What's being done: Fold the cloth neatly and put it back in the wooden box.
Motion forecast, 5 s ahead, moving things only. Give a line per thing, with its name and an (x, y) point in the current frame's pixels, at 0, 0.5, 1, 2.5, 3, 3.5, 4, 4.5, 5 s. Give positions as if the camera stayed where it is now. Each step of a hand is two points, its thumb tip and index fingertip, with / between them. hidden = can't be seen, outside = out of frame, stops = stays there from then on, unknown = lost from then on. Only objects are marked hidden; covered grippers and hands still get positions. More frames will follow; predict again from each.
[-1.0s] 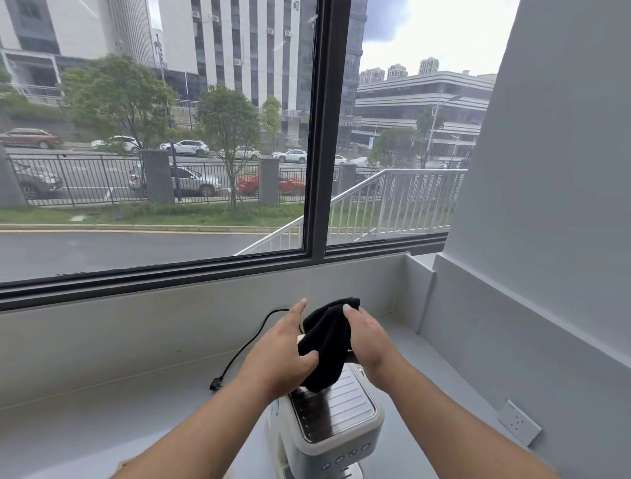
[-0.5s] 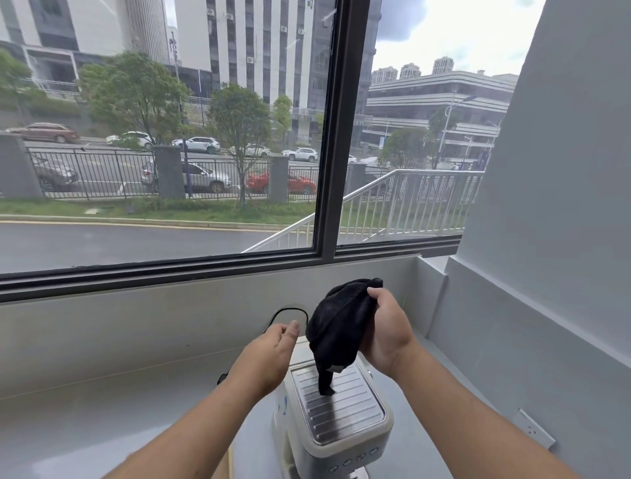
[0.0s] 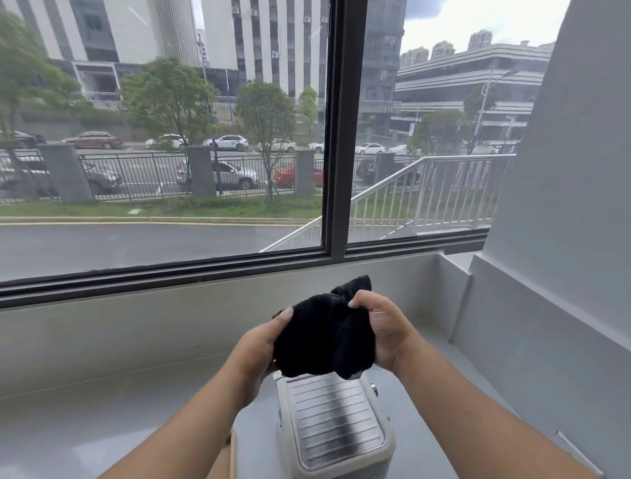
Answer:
black cloth: (324, 334) (327, 319) (303, 332) (184, 367) (159, 377) (138, 376) (127, 373) (139, 351) (162, 371)
left hand: (292, 310)/(303, 324) (276, 322)/(281, 323) (250, 304)/(249, 304) (104, 348)/(95, 363) (134, 335)/(131, 346) (124, 335)/(136, 340) (125, 355)/(128, 339) (122, 330)/(140, 323) (136, 357)/(147, 353)
right hand: (347, 308)/(325, 307) (357, 315)/(333, 293) (327, 306)/(321, 303) (236, 309)/(240, 318) (170, 317)/(182, 328) (128, 355)/(131, 338) (142, 334)/(120, 331) (192, 323)/(185, 357) (181, 362)/(179, 355)

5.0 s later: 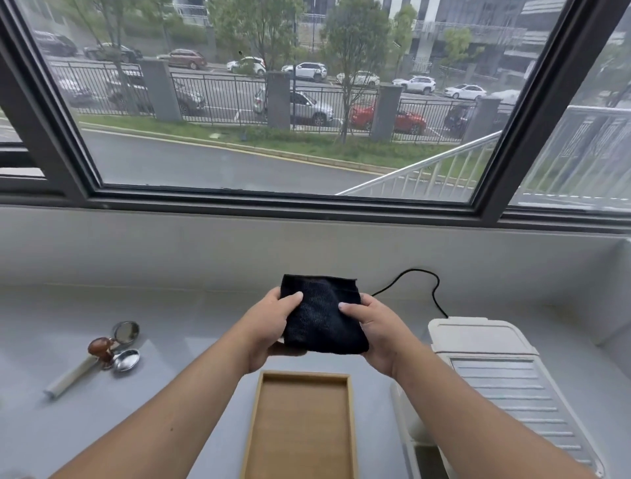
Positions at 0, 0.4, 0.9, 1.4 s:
black cloth: (321, 314) (313, 354) (305, 403) (305, 426)
left hand: (300, 294)/(307, 292) (296, 345)/(290, 333) (287, 395)/(284, 382) (286, 421)/(282, 405)
right hand: (340, 309)/(334, 301) (335, 355)/(330, 339) (330, 402)/(320, 383) (329, 423)/(321, 406)

